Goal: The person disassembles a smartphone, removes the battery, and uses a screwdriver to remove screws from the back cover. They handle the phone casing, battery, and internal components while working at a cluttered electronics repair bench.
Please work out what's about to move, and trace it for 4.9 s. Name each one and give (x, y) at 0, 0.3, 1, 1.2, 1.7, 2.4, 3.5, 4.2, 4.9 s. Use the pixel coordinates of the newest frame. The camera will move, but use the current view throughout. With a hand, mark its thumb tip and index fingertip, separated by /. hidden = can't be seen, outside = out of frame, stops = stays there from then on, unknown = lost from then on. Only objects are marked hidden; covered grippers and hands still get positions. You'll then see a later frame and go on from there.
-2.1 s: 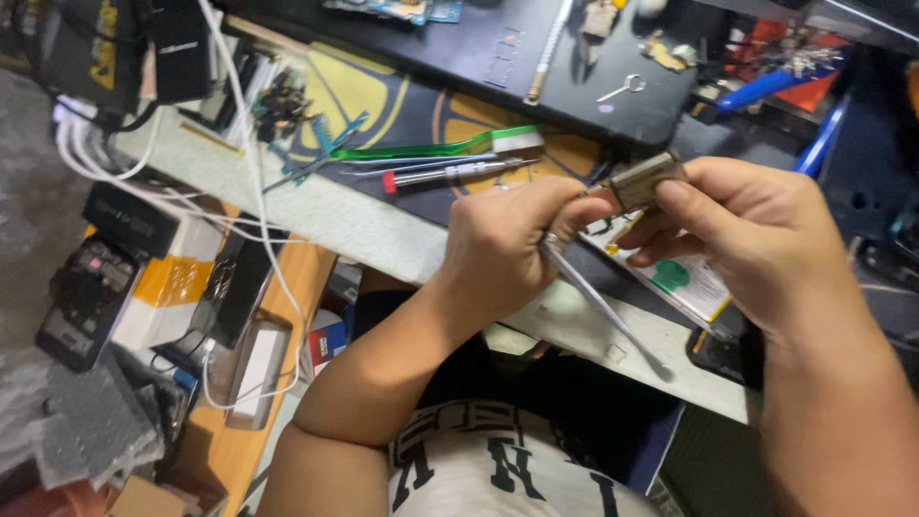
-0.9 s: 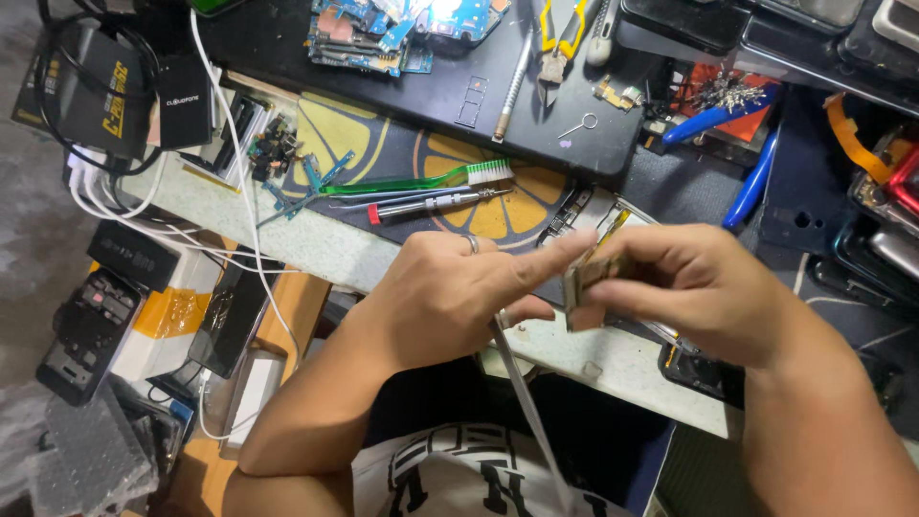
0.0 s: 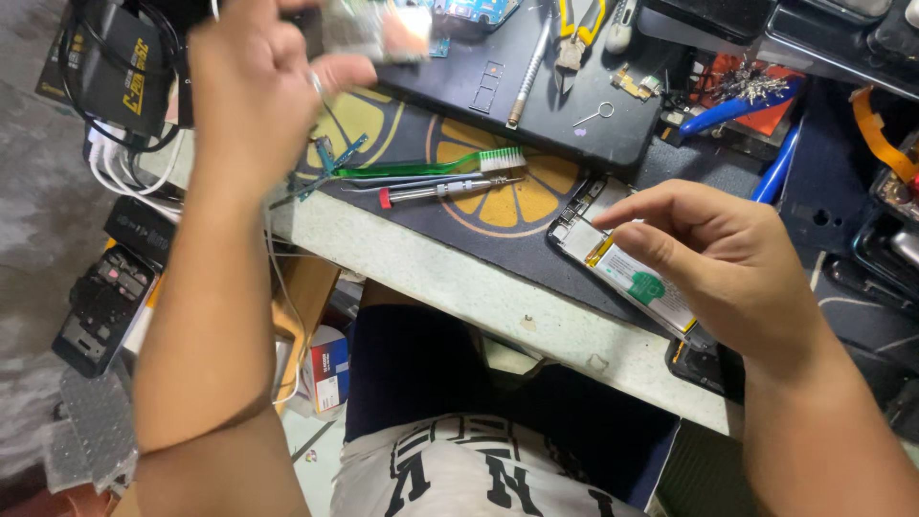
green phone motherboard with copper shield: (376, 29) (410, 68) (493, 164) (578, 227) (526, 191) (521, 216) (540, 217) (551, 228) (564, 232)
metal pry tool: hidden hidden (430, 221) (528, 323) (421, 292) (415, 298) (444, 292) (466, 303) (494, 313)
smartphone body with cracked screen and battery: (629, 266) (629, 266) (629, 266) (629, 266) (644, 255) (800, 144) (779, 150) (763, 150) (748, 135)
left hand: (356, 76)/(313, 15) (375, 13)/(352, 2) (478, 188)/(440, 144) (558, 264)/(533, 191) (521, 234)/(466, 174) (518, 255)/(470, 187) (532, 250)/(494, 183) (540, 259)/(509, 187) (548, 265)/(526, 191)
right hand: (625, 236)/(609, 223) (627, 230)/(610, 217) (633, 233)/(618, 194) (632, 230)/(620, 189) (645, 316)/(680, 225) (843, 162)/(730, 113) (845, 138)/(703, 123) (845, 149)/(715, 135) (842, 138)/(707, 126)

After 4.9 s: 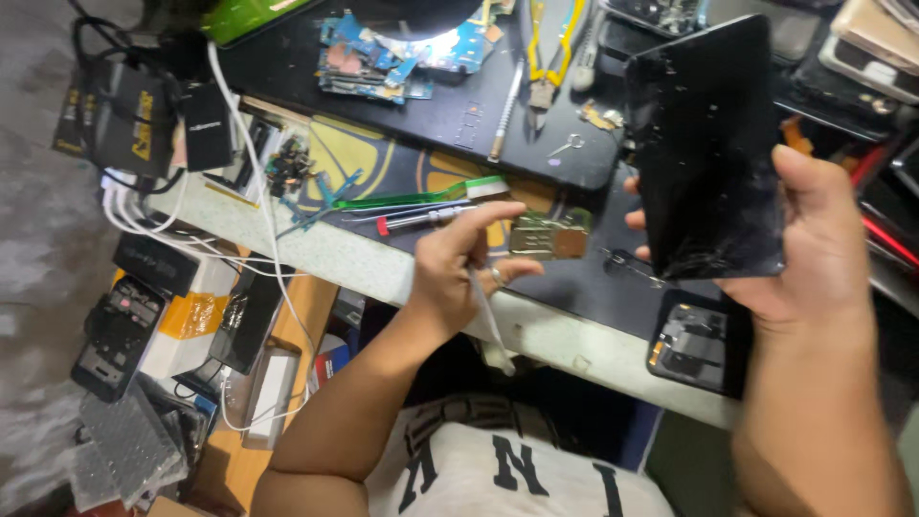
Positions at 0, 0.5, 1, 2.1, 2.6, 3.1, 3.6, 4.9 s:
metal pry tool: (488, 316) hidden hidden (468, 382) (438, 386) (497, 255) (500, 260) (478, 365)
smartphone body with cracked screen and battery: (704, 151) (677, 178) (692, 187) (539, 277) (531, 286) (535, 239) (545, 233) (555, 271)
small black plastic board cover: (626, 263) (626, 263) (626, 263) (635, 258) (631, 256) (652, 233) hidden (774, 390)
right hand: (789, 145)/(674, 136) (760, 150)/(655, 133) (769, 175)/(676, 127) (656, 276)/(666, 256) (644, 269)/(647, 249) (653, 254)/(664, 236) (780, 222)/(783, 226) (743, 386)/(752, 373)

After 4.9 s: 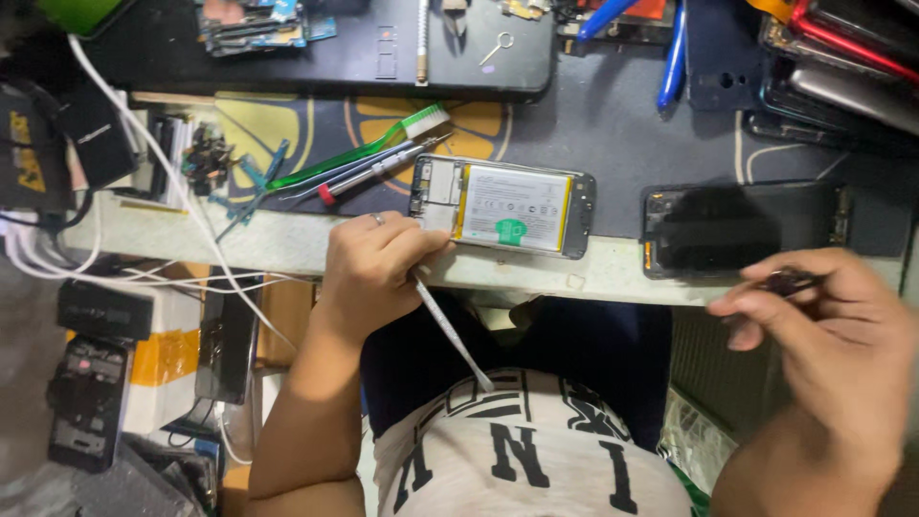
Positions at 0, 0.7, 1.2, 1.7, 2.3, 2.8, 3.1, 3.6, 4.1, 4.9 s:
metal pry tool: (449, 330) (447, 317) (409, 323) (353, 334) (345, 346) (377, 340) (394, 348) (459, 334) (465, 339) (390, 335)
smartphone body with cracked screen and battery: (503, 205) (504, 204) (499, 206) (493, 203) (501, 205) (498, 205) (507, 211) (512, 210) (502, 211) (565, 130)
dark phone back cover: (747, 230) (747, 230) (747, 230) (747, 230) (746, 236) (658, 124) (558, 30) (555, 5) outside outside
small black plastic board cover: (783, 283) (633, 271) (661, 258) (752, 221) (739, 229) (646, 109) (569, 10) outside outside outside
left hand: (441, 250)/(439, 244) (449, 241)/(436, 243) (432, 235)/(430, 224) (399, 227)/(391, 218) (402, 229)/(392, 217) (409, 228)/(399, 224) (422, 229)/(412, 223) (473, 255)/(474, 217) (475, 258)/(449, 240) (408, 218)/(387, 193)
right hand: (747, 286)/(755, 270) (657, 259)/(629, 242) (670, 256)/(652, 240) (764, 240)/(766, 216) (739, 285)/(774, 190) (687, 208)/(708, 96) (618, 97)/(634, 17) (625, 106)/(638, 8) (572, 222)/(576, 163) (616, 106)/(591, 112)

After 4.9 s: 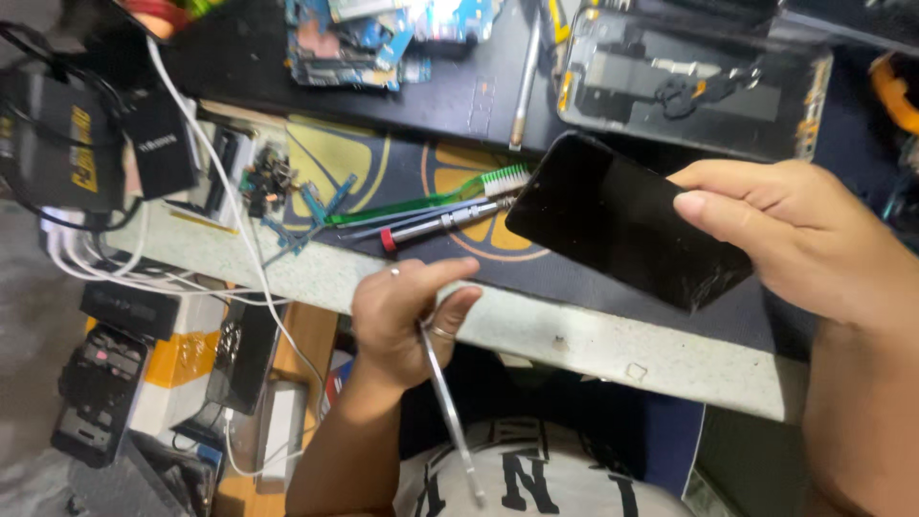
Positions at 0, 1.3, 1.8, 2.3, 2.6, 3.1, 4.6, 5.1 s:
metal pry tool: (448, 406) (431, 365) (439, 370) (476, 380) (452, 385) (441, 384) (397, 325) (418, 341)
smartphone body with cracked screen and battery: (629, 223) (519, 214) (538, 232) (554, 243) (560, 240) (557, 237) (546, 266) (601, 253)
left hand: (477, 291)/(461, 266) (497, 279)/(498, 275) (505, 284)/(501, 283) (525, 299)/(516, 290) (516, 297)/(521, 281) (510, 287)/(517, 275) (476, 253)/(490, 253) (480, 256)/(486, 264)
right hand: (684, 212)/(655, 210) (574, 273)/(542, 231) (580, 265)/(547, 237) (589, 251)/(561, 235) (597, 240)/(566, 231) (596, 239)/(563, 227) (583, 259)/(540, 242) (640, 261)/(623, 240)

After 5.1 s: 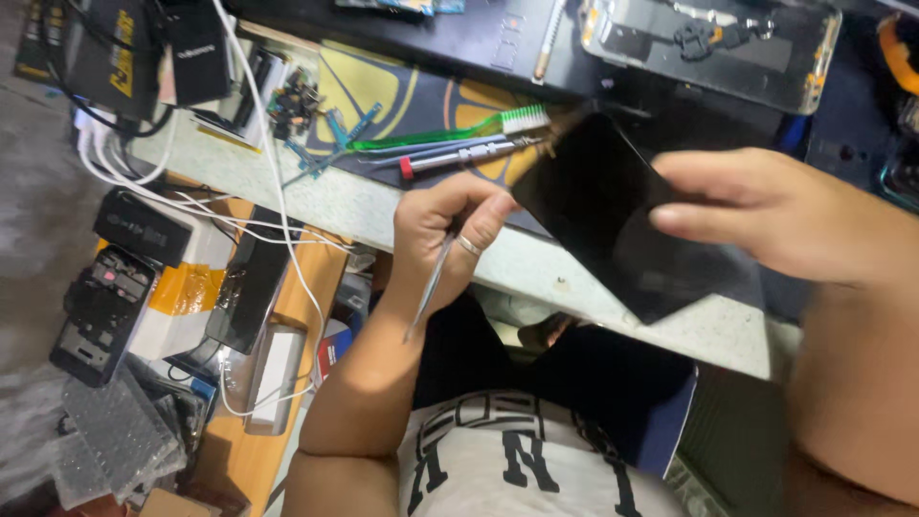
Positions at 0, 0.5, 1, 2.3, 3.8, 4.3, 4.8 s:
metal pry tool: (431, 284) (412, 304) (409, 317) (573, 296) (587, 247) (512, 155) (425, 46)
smartphone body with cracked screen and battery: (625, 215) (693, 189) (641, 234) (632, 244) (638, 207) stops
dark phone back cover: (709, 43) (709, 43) (709, 43) (801, 212) hidden hidden hidden
small black plastic board cover: (705, 39) (705, 39) (705, 39) (790, 214) hidden hidden hidden
left hand: (504, 202)/(507, 212) (499, 209)/(506, 217) (503, 214)/(507, 220) (542, 262)/(566, 178) (551, 228)/(601, 124) unknown
right hand: (666, 226)/(649, 204) (709, 225)/(699, 178) (667, 268)/(667, 223) (847, 307)/(863, 303) (652, 272)/(701, 226) (650, 267)/(697, 224) (647, 266)/(697, 220)

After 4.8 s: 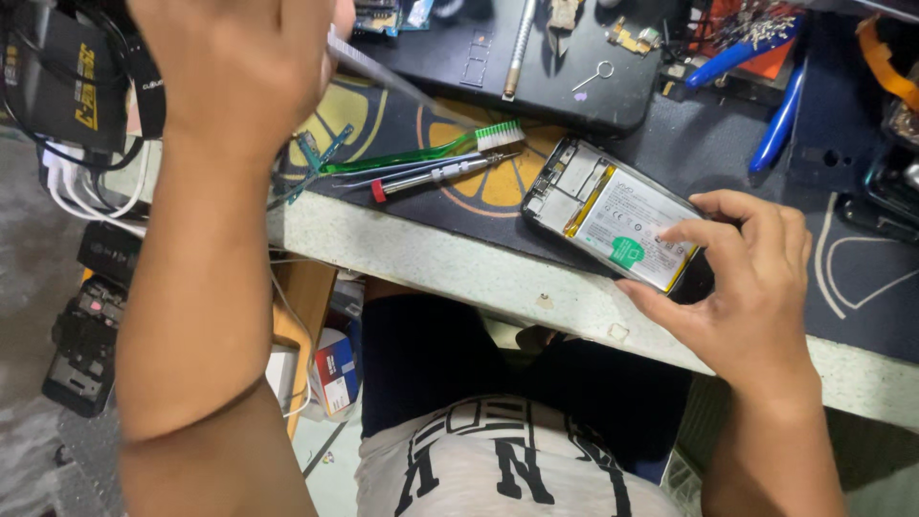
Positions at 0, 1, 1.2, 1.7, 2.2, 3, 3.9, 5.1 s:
green phone motherboard with copper shield: hidden (557, 181) (561, 179) (573, 188) (606, 185) hidden hidden (191, 371)
metal pry tool: (381, 72) (561, 335) (551, 333) (526, 329) (508, 285) (475, 205) (475, 205) (543, 233)
smartphone body with cracked screen and battery: (620, 221) (614, 224) (612, 224) (621, 229) (655, 230) (528, 336) (215, 330) (207, 325)
left hand: outside (534, 246)/(543, 209) (527, 241)/(537, 208) (535, 252)/(566, 231) (525, 294)/(481, 245) (553, 403)/(550, 285) (254, 340)/(189, 336) (410, 324)/(397, 315)
right hand: (629, 278)/(676, 232) (617, 287)/(663, 235) (619, 288)/(661, 235) (630, 292)/(666, 239) (668, 291)/(706, 242) (587, 372)/(603, 315) (558, 267)/(590, 242) (596, 231)/(605, 234)

